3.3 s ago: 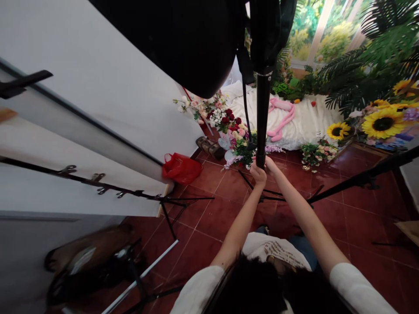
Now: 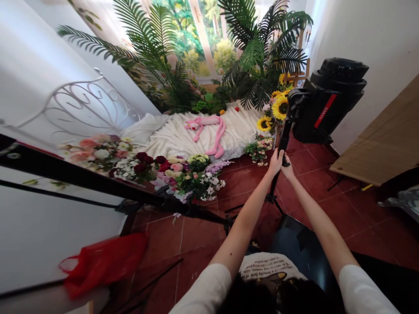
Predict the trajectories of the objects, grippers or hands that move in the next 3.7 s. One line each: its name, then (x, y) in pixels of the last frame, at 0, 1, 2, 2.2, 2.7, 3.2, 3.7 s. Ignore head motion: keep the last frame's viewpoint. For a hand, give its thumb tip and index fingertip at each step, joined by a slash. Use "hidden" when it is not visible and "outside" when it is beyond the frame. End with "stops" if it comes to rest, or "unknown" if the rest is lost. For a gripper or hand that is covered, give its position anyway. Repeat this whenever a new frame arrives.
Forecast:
black studio light with red stripe on tripod stand: (286, 133) (284, 124) (287, 115) stops
left hand: (282, 149)/(285, 150) (286, 140)/(280, 136) unknown
right hand: (275, 162)/(281, 155) (274, 162)/(276, 159) (284, 157)/(285, 170) (287, 154)/(286, 170) (286, 157)/(288, 170) (287, 158)/(286, 168) (289, 158)/(291, 156)

